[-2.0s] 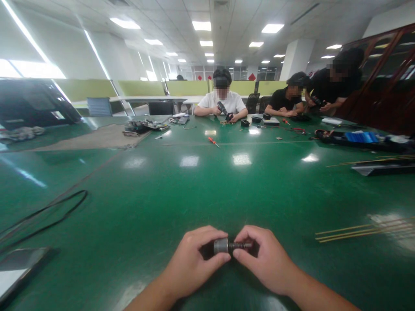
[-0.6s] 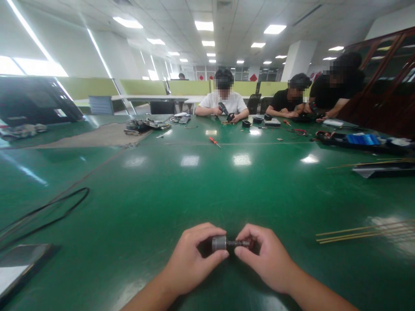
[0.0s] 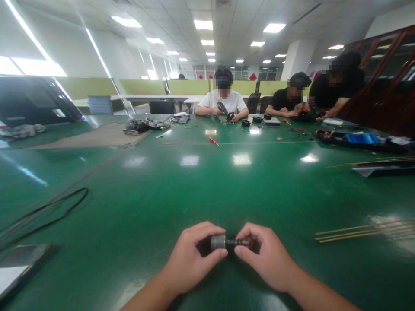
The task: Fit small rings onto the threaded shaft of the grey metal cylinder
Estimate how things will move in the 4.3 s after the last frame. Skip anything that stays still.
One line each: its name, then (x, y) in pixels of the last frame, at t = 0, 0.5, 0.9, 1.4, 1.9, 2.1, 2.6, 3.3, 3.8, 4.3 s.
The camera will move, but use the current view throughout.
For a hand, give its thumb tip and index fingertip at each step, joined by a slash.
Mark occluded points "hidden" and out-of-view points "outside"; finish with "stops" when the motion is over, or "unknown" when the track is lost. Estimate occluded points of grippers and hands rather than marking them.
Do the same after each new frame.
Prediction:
left hand: (227, 251)/(228, 236) (226, 251)/(227, 236) (226, 250)/(227, 236) (225, 248)/(226, 234) (226, 249)/(226, 235) (225, 248)/(226, 235) (224, 248)/(225, 235) (223, 245)/(223, 232) stops

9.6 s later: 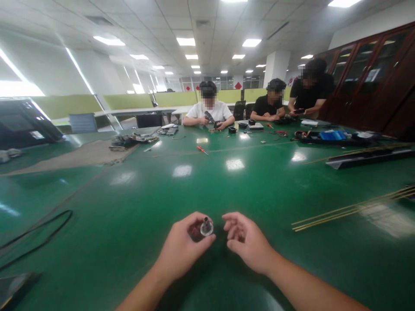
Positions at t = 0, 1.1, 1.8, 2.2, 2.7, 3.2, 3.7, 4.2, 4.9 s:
grey metal cylinder with threaded shaft: (206, 227) (218, 234) stops
left hand: (214, 235)/(213, 228) (218, 239)/(217, 230) stops
right hand: (228, 248)/(222, 222) (226, 243)/(220, 234) (225, 241)/(221, 239) (225, 240)/(222, 239) stops

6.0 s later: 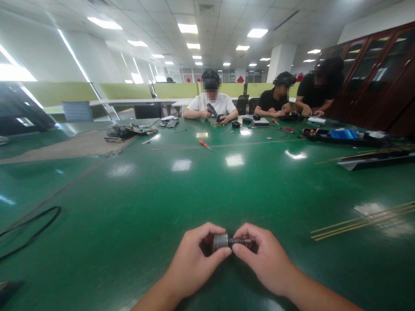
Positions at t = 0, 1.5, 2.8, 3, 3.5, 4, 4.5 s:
right hand: (235, 247)/(235, 248) (235, 244)/(237, 246) (236, 238)/(239, 244) stops

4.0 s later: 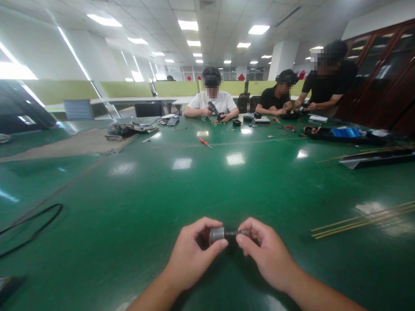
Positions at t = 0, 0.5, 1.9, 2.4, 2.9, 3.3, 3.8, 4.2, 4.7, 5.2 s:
right hand: (237, 236)/(240, 243) (237, 236)/(240, 243) (238, 234)/(241, 241) (238, 234)/(242, 239) (239, 234)/(241, 239) (239, 234)/(241, 238) (240, 233)/(242, 237) (240, 232)/(242, 237) (240, 231)/(243, 235) (243, 228)/(245, 232)

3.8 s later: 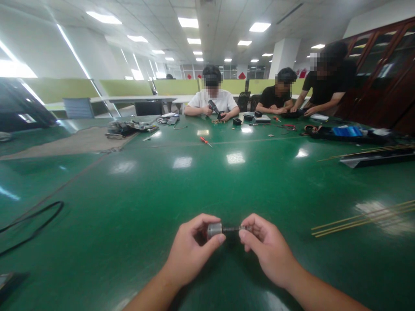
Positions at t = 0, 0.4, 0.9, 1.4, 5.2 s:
grey metal cylinder with threaded shaft: (220, 229) (221, 229) (220, 228) (219, 228) (161, 279)
left hand: (224, 235)/(221, 226) (223, 235)/(220, 225) (223, 235)/(220, 225) (222, 233)/(219, 224) (171, 291)/(172, 268)
right hand: (240, 231)/(242, 235) (240, 230)/(242, 235) (240, 229)/(243, 233) (243, 226)/(245, 230) outside/(222, 278)

